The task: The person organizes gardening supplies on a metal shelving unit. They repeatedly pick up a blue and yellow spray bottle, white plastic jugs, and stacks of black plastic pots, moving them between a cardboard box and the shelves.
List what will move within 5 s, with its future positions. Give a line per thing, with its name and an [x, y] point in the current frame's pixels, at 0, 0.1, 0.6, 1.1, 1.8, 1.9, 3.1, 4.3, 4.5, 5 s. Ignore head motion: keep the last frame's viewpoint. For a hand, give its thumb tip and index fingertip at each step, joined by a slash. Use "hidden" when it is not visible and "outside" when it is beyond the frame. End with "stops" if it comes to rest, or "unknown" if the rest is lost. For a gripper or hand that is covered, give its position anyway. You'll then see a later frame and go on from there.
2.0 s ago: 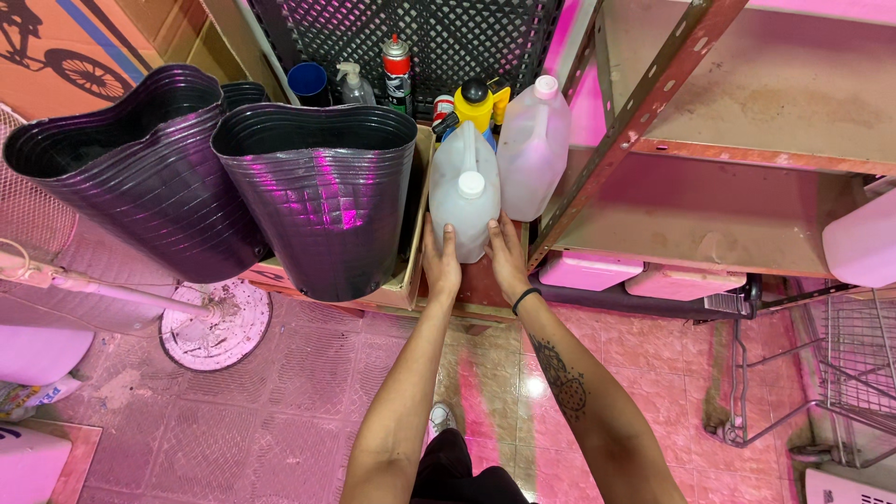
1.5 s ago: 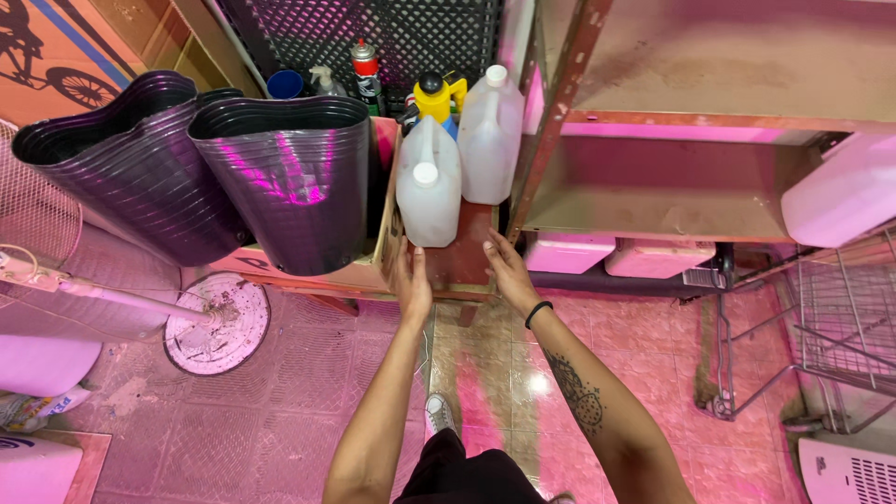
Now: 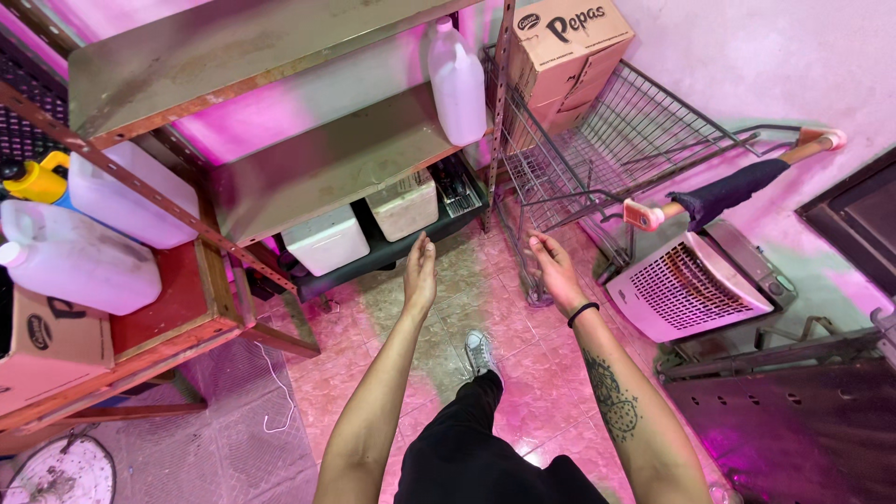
translucent white plastic jug: [456, 87] [456, 87] [456, 87] [457, 96] [458, 99] [459, 111] [238, 280] [150, 238] [147, 241] [139, 252]
left hand: [430, 245]/[424, 232] [436, 226]/[429, 216] [453, 138]/[440, 135] [441, 98]/[426, 99] [445, 112]/[430, 108] [446, 129]/[429, 122] [223, 319]/[208, 305] [143, 266]/[143, 259] [136, 275]/[139, 269] [102, 367]/[109, 349]
right hand: [533, 236]/[529, 227] [532, 218]/[528, 211] [504, 130]/[503, 128] [482, 90]/[488, 89] [485, 96]/[488, 95] [487, 111]/[489, 107] [274, 292]/[284, 265] [165, 248]/[188, 232] [167, 254]/[190, 235] [249, 286]/[247, 266]

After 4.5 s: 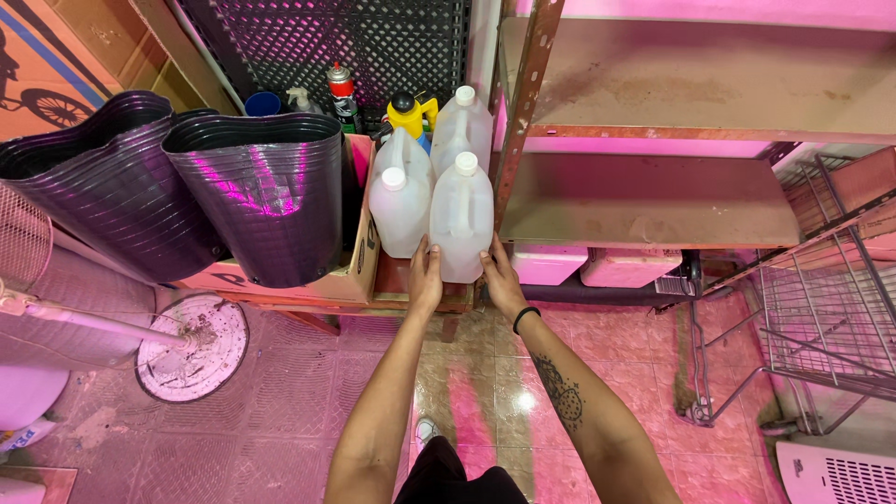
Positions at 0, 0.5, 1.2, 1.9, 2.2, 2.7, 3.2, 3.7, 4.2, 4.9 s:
left hand: [435, 245]/[425, 233] [416, 340]/[409, 315] outside/[544, 460] outside outside outside outside outside outside outside
right hand: [482, 246]/[494, 230] [559, 324]/[552, 297] [802, 491]/[771, 446] outside outside outside outside outside outside [664, 495]/[653, 451]

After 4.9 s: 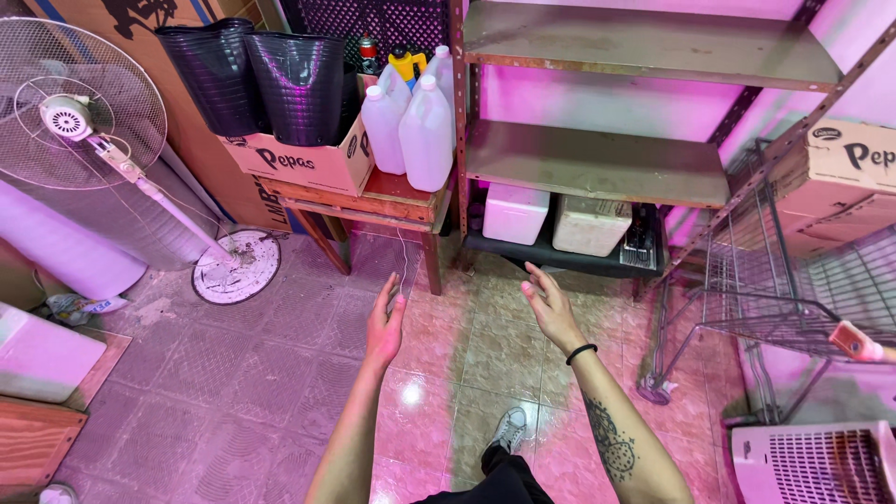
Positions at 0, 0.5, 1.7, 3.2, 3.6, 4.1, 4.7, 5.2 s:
translucent white plastic jug: [427, 136] [427, 136] [430, 141] [528, 141] [529, 138] stops
left hand: [400, 297]/[395, 272] [400, 217]/[393, 206] [403, 149]/[404, 145] [514, 147]/[505, 135] [517, 137]/[507, 131] [449, 181]/[442, 172] [368, 167]/[364, 161] [369, 136]/[367, 135]
right hand: [525, 285]/[525, 262] [494, 204]/[492, 192] [438, 152]/[451, 150] [541, 151]/[550, 150] [542, 143]/[553, 145] [510, 182]/[515, 178] [445, 164]/[449, 157] [414, 135]/[423, 135]

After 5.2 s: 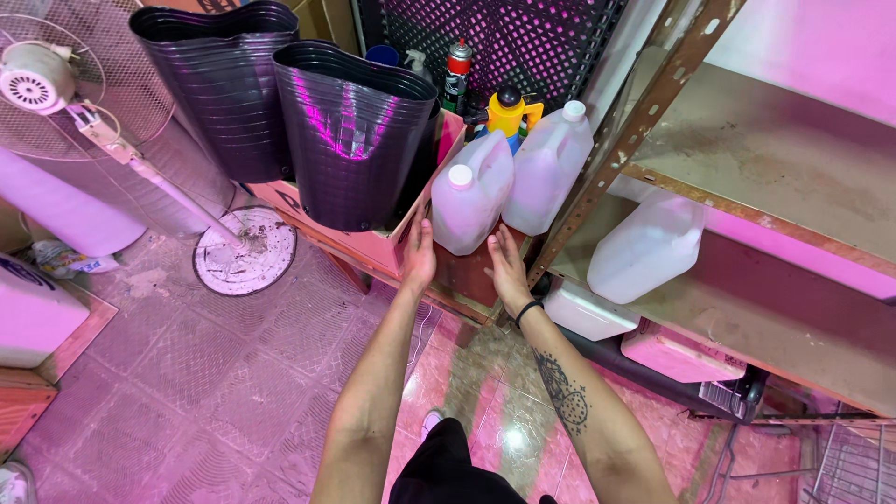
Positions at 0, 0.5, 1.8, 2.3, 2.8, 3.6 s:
translucent white plastic jug with smudged side: [470, 196] [476, 201] [690, 415] [736, 349] [737, 296] [739, 293]
left hand: [426, 213]/[423, 200] [436, 216]/[430, 198] [651, 416]/[633, 383] [695, 347]/[676, 323] [702, 291]/[687, 273] [658, 336]/[650, 322]
right hand: [492, 234]/[501, 224] [494, 219]/[504, 215] [731, 453]/[723, 427] [765, 381]/[759, 365] [758, 320]/[756, 312] [731, 366]/[729, 348]

